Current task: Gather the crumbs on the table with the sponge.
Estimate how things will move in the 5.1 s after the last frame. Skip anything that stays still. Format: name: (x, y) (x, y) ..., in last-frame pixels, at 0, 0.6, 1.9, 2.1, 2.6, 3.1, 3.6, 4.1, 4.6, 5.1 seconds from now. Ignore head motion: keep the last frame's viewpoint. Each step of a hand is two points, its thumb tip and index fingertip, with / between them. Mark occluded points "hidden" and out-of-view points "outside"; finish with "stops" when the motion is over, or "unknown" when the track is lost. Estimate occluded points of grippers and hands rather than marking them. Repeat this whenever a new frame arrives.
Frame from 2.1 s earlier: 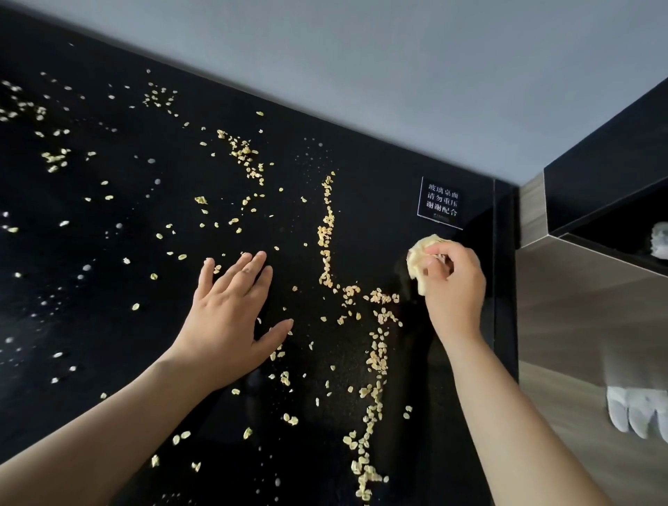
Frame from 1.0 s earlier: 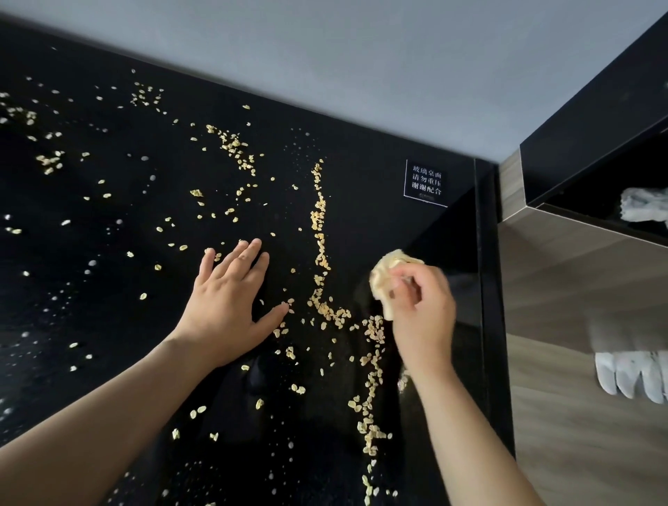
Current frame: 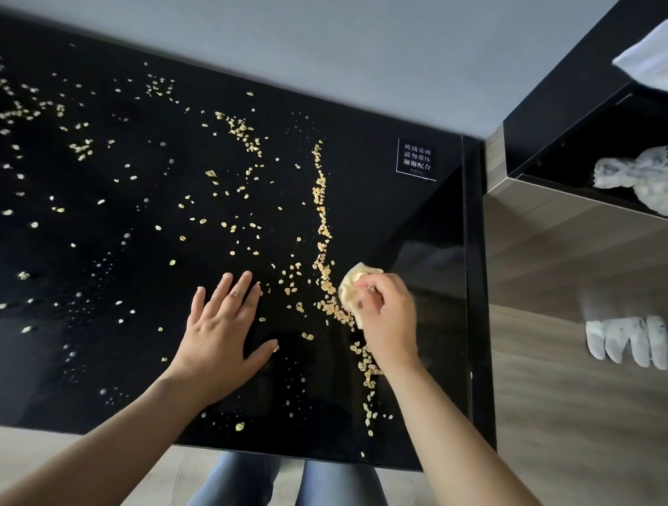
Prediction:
pale yellow dotted sponge cloth: (354, 289) (340, 316) (332, 358) (395, 391) (317, 410) (342, 398) (357, 342) (329, 320) (274, 303) (307, 256)
oat flake crumbs: (332, 305) (324, 294) (320, 313) (325, 303) (331, 309) (336, 307) (336, 307) (309, 304) (269, 318) (271, 298)
left hand: (276, 338)/(256, 288) (276, 342)/(255, 288) (250, 416)/(230, 355) (254, 417)/(228, 355) (246, 449)/(212, 383) (213, 441)/(175, 371) (182, 412)/(149, 350) (176, 401)/(155, 355) (184, 359)/(163, 328) (201, 329)/(179, 305)
right hand: (364, 294)/(355, 287) (351, 323)/(341, 315) (343, 368)/(333, 363) (404, 402)/(398, 394) (324, 420)/(318, 413) (348, 407)/(343, 398) (364, 340)/(360, 331) (339, 322)/(331, 314) (286, 305)/(275, 302) (318, 261)/(308, 255)

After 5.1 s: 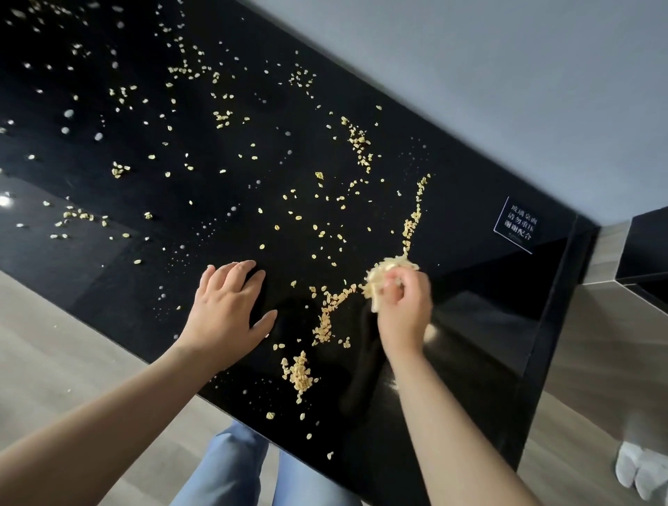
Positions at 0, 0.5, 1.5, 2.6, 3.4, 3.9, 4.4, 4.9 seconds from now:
pale yellow dotted sponge cloth: (382, 279) (455, 252) (379, 206) (432, 138) (373, 138) (407, 113) (348, 156) (358, 99)
oat flake crumbs: (334, 303) (331, 302) (334, 293) (356, 256) (374, 220) (370, 222) (370, 230) (349, 195)
left hand: (273, 313)/(257, 281) (282, 296)/(263, 271) (314, 256)/(290, 227) (327, 206)/(294, 167) (321, 197)/(297, 182) (304, 189)/(288, 172) (294, 185)/(283, 170) (290, 187)/(282, 171)
right hand: (390, 286)/(383, 278) (463, 257)/(458, 246) (385, 209)/(378, 206) (440, 137)/(434, 133) (369, 142)/(374, 141) (408, 115)/(405, 106) (350, 162)/(344, 155) (360, 100)/(356, 95)

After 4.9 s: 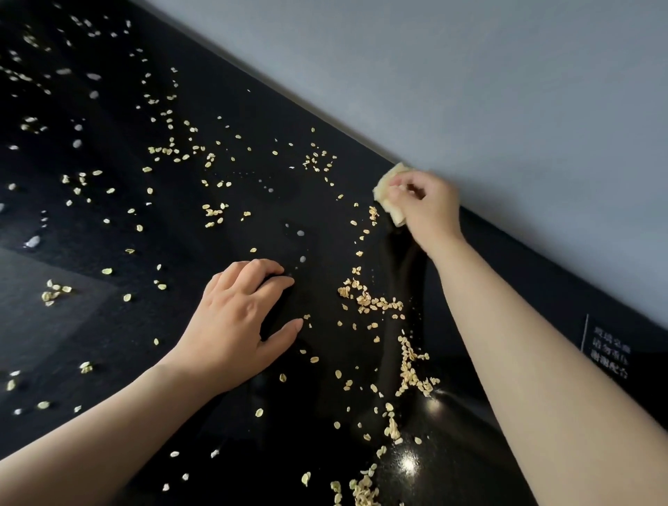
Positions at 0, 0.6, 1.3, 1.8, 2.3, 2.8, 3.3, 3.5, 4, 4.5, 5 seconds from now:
pale yellow dotted sponge cloth: (389, 191) (385, 186) (361, 168) (375, 162) (294, 221) (293, 151) (324, 126) (294, 119) (264, 173) (230, 231) (294, 143)
oat flake crumbs: (376, 305) (376, 305) (376, 305) (376, 305) (361, 301) (361, 295) (342, 288) (342, 288) (342, 288) (344, 291) (346, 299)
left hand: (299, 321)/(287, 288) (293, 317)/(283, 286) (247, 294)/(234, 256) (244, 294)/(231, 255) (235, 285)/(228, 257) (197, 265)/(183, 231) (193, 266)/(183, 230) (199, 267)/(187, 231) (183, 268)/(173, 234) (186, 267)/(173, 232) (143, 227)/(135, 192)
right hand: (392, 192)/(386, 186) (387, 187)/(382, 181) (364, 171)/(357, 166) (383, 160)/(374, 151) (301, 227)/(288, 223) (294, 154)/(288, 151) (334, 120)/(320, 112) (296, 120)/(287, 114) (273, 178)/(260, 167) (239, 234)/(225, 228) (303, 142)/(291, 129)

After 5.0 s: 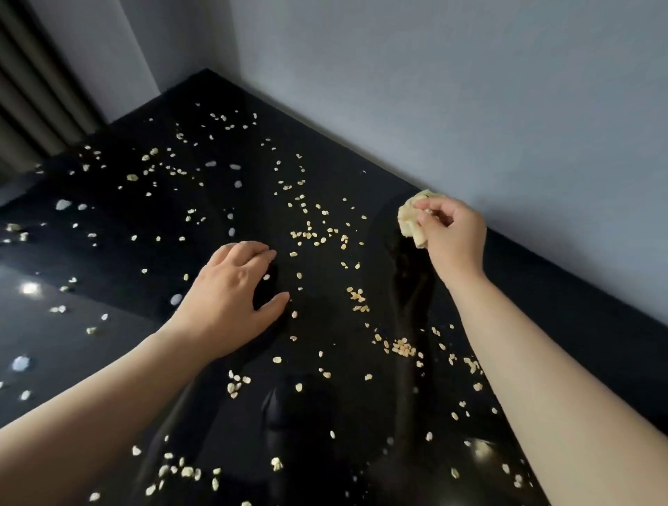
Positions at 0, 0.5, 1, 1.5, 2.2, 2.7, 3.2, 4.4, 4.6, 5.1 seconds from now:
pale yellow dotted sponge cloth: (413, 216) (391, 174) (312, 229) (340, 156) (318, 155) (340, 138) (270, 167) (259, 144) (235, 170) (240, 132)
oat flake crumbs: (402, 347) (402, 347) (329, 281) (331, 272) (331, 272) (331, 272) (287, 232) (283, 236) (240, 213) (240, 212)
left hand: (290, 295)/(271, 257) (249, 247)/(242, 214) (248, 247)/(245, 214) (254, 250)/(247, 213) (255, 251)/(248, 213) (234, 232)/(221, 197) (199, 209)/(188, 174) (199, 211)/(190, 175) (197, 213)/(191, 176) (156, 187)/(149, 150)
right hand: (420, 215)/(414, 205) (399, 171)/(393, 162) (314, 241)/(305, 230) (342, 159)/(337, 153) (323, 158)/(317, 152) (345, 136)/(337, 128) (277, 171)/(267, 160) (262, 149)/(255, 142) (243, 174)/(231, 165) (244, 135)/(236, 128)

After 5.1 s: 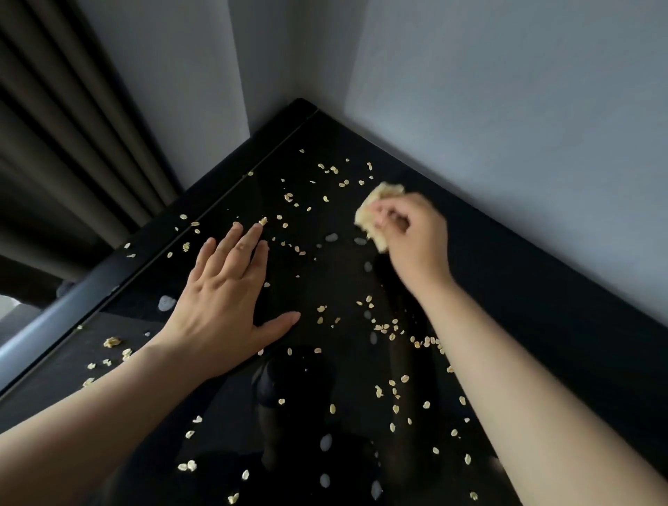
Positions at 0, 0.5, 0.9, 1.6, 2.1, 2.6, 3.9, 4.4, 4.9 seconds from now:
pale yellow dotted sponge cloth: (374, 213) (405, 175) (335, 228) (343, 167) (364, 124) (293, 197) (279, 111) (277, 100) (220, 212)
oat flake crumbs: (395, 331) (395, 331) (372, 323) (379, 324) (315, 252) (272, 227) (249, 206) (249, 206) (231, 250)
left hand: (299, 313)/(264, 245) (281, 307)/(255, 253) (271, 297)/(249, 253) (276, 281)/(256, 254) (249, 256)/(233, 218) (224, 253)/(220, 211) (175, 213)/(192, 166) (163, 222)/(182, 176) (149, 227)/(165, 195)
right hand: (379, 217)/(370, 208) (415, 168)/(405, 159) (339, 234)/(328, 225) (350, 175)/(340, 167) (369, 120)/(358, 110) (303, 200)/(289, 190) (283, 113)/(274, 106) (281, 95)/(270, 85) (230, 217)/(212, 213)

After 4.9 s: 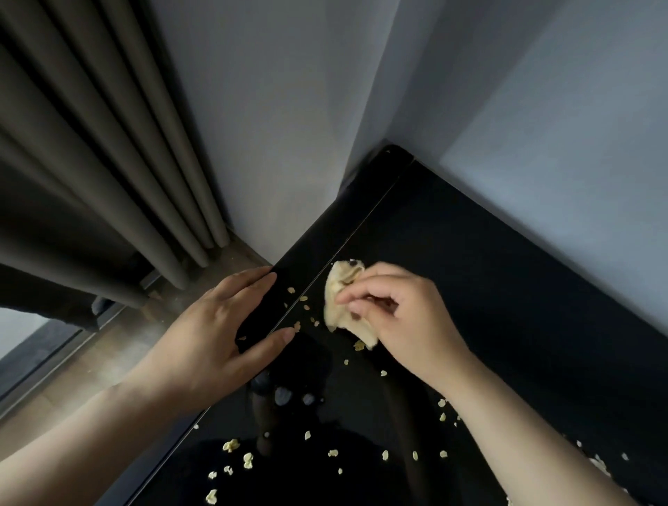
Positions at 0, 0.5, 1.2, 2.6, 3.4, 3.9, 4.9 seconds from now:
pale yellow dotted sponge cloth: (345, 299) (412, 168) (403, 208) (441, 258) (442, 254) (452, 180) (498, 195)
oat flake crumbs: (360, 346) (397, 322) stops
left hand: (293, 335)/(281, 273) (298, 340)/(284, 279) (295, 323)/(279, 271) (306, 336)/(282, 270) (308, 341)/(284, 274) (309, 321)/(287, 271) (310, 317)/(287, 257)
right hand: (354, 304)/(338, 301) (427, 153)/(417, 142) (422, 198)/(419, 195) (460, 232)/(468, 231) (454, 244)/(476, 217) (452, 166)/(462, 172) (506, 198)/(508, 192)

